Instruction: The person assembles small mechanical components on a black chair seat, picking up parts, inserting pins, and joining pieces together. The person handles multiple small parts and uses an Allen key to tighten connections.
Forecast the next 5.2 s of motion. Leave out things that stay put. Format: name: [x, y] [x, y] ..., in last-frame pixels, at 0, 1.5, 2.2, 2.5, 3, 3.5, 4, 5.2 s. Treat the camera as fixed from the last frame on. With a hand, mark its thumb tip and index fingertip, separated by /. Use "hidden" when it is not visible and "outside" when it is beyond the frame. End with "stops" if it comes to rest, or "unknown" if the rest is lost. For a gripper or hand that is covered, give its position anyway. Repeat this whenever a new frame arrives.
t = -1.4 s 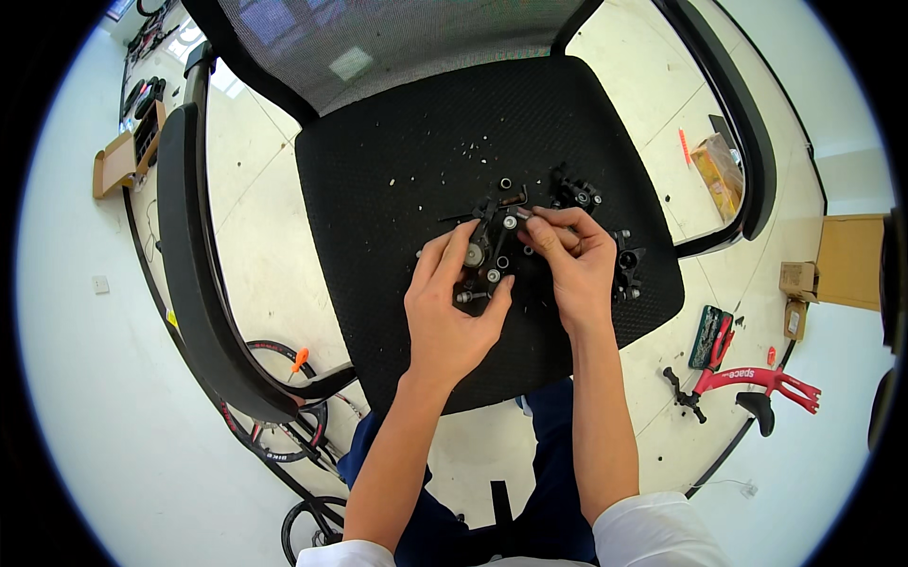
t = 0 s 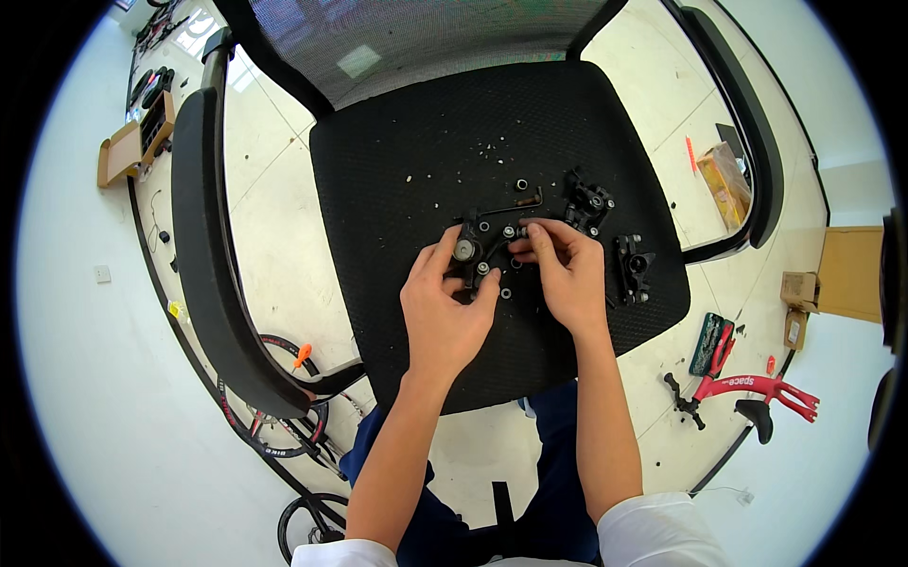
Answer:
black brake caliper body: [475, 252] [480, 255] [477, 261] [484, 251] [470, 246] [468, 249] [445, 261] [481, 265]
silver bolt: [522, 231] [533, 233] [528, 246] [518, 244] [504, 239] [503, 238] [502, 235] hidden
left hand: [493, 275]/[468, 229] [516, 244]/[512, 229] [514, 258]/[512, 244] [504, 265]/[491, 243] [477, 262]/[468, 251] [482, 261]/[474, 258] [459, 284]/[453, 277] [465, 293]/[481, 273]
right hand: [531, 230]/[520, 229] [550, 233]/[537, 227] [535, 239]/[523, 234] [533, 243]/[525, 233] [517, 242]/[513, 236] [516, 238]/[509, 234] [513, 228]/[505, 224] [503, 249]/[505, 246]

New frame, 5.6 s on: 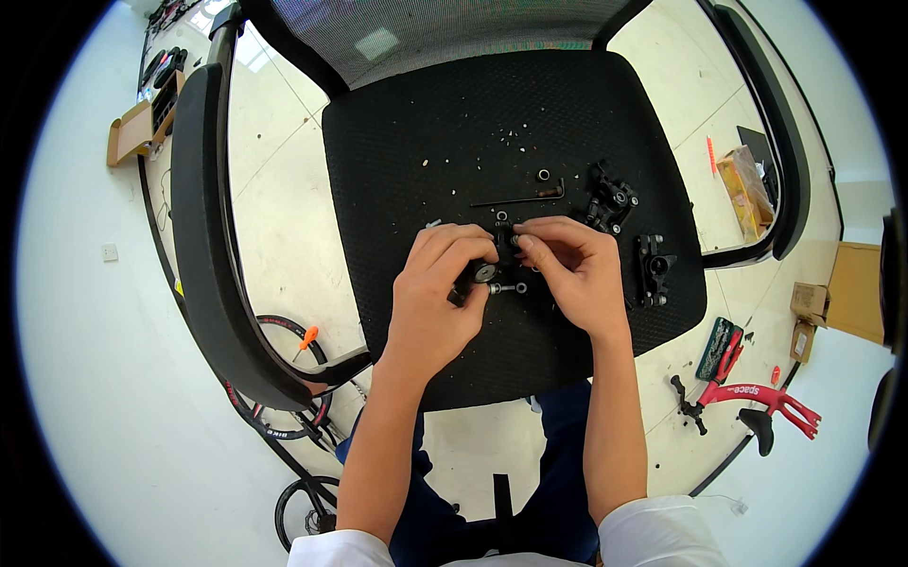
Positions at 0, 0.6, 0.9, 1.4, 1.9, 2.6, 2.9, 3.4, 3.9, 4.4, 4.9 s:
black brake caliper body: [485, 265] [484, 269] [478, 274] [434, 254] [434, 252] [440, 259] [452, 269] [456, 270] [430, 261] [464, 264] [462, 270]
silver bolt: [516, 241] [518, 257] [513, 261] [463, 230] [454, 230] [473, 241] [471, 240] [470, 238] [439, 225] [494, 244] [495, 250]
small metal washer: [501, 215] [501, 215] [501, 215] [501, 215] [501, 215] hidden hidden hidden [458, 238] stops
left hand: [478, 279]/[488, 258] [495, 286]/[500, 239] [497, 283]/[501, 243] [454, 248]/[447, 217] [448, 247]/[439, 220] [463, 249]/[462, 239] [458, 246]/[473, 246] [456, 238]/[473, 247] [424, 225]/[442, 235] [482, 247]/[490, 246] [481, 247]/[489, 246]
right hand: [521, 240]/[524, 235] [527, 243]/[511, 232] [520, 248]/[512, 240] [510, 267]/[510, 240] [512, 235]/[514, 213] [483, 250]/[479, 229] [478, 250]/[475, 229] [540, 232]/[532, 205] [575, 259]/[578, 243] [514, 259]/[509, 236] [501, 263]/[492, 238]

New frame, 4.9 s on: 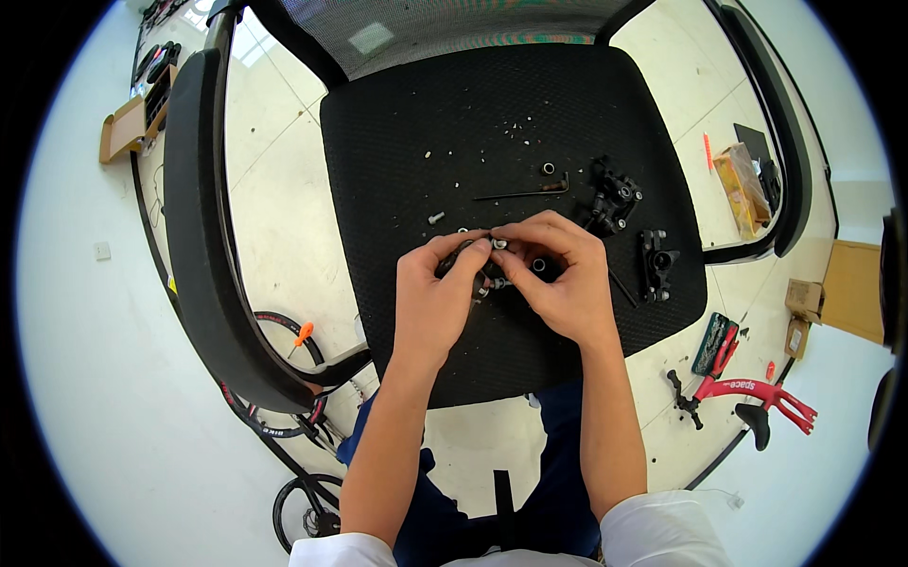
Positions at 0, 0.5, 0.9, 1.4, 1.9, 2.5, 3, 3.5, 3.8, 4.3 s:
black brake caliper body: [465, 265] [426, 239] [429, 241] [455, 245] [449, 248] [466, 255] [469, 265] [474, 267] stops
black mounting bracket: [485, 286] [481, 278] [497, 263] [497, 254] [491, 257] [502, 250] [508, 251] [518, 251] stops
silver bolt: [499, 244] [430, 205] [462, 211] [474, 211] [470, 223] hidden hidden hidden hidden hidden
left hand: [485, 241]/[493, 240] [417, 207]/[428, 210] [453, 219]/[440, 206] [479, 229]/[462, 204] [475, 238]/[463, 216] [498, 264]/[487, 232] [468, 246]/[499, 240] stops
right hand: [506, 257]/[496, 232] [489, 262]/[508, 241] [501, 251]/[502, 214] [495, 255]/[498, 215] [492, 258]/[490, 224] [509, 241]/[499, 224] [531, 256]/[522, 224] [521, 246]/[511, 228] stops

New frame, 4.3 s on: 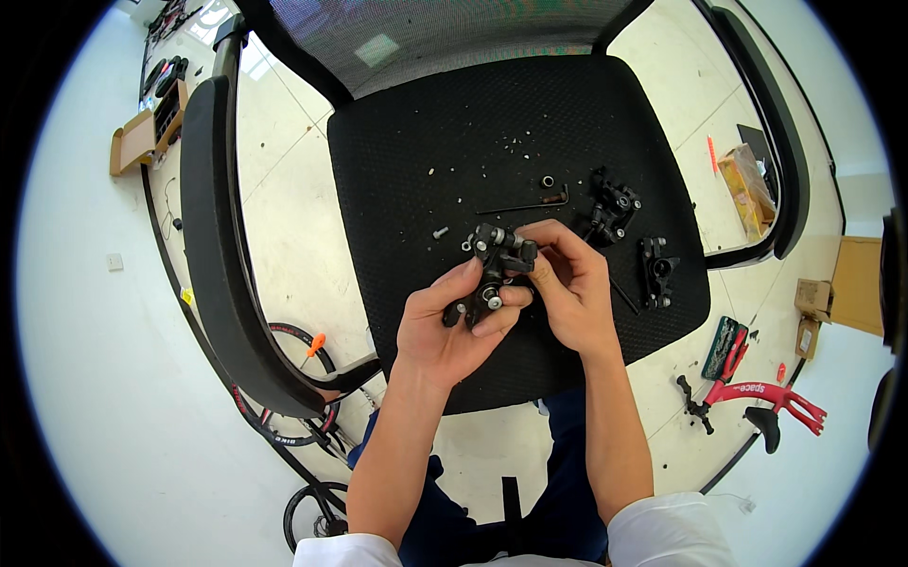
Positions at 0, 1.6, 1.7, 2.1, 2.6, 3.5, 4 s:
black brake caliper body: [482, 276] [499, 282] [500, 282] [495, 278] [500, 280] [509, 284] [517, 287]
black mounting bracket: [519, 259] [535, 259] [535, 259] [528, 253] [535, 255] [544, 257] [554, 264]
left hand: [468, 259]/[506, 250] [482, 258]/[516, 254] [481, 257]/[515, 254] [475, 252]/[511, 244] [481, 253]/[515, 250] [487, 258]/[512, 257] [510, 266]/[536, 253]
right hand: [523, 254]/[515, 245] [537, 242]/[519, 238] [536, 242]/[518, 239] [529, 249]/[521, 241] [543, 235]/[522, 238] [542, 237]/[519, 244] [558, 243]/[536, 246]

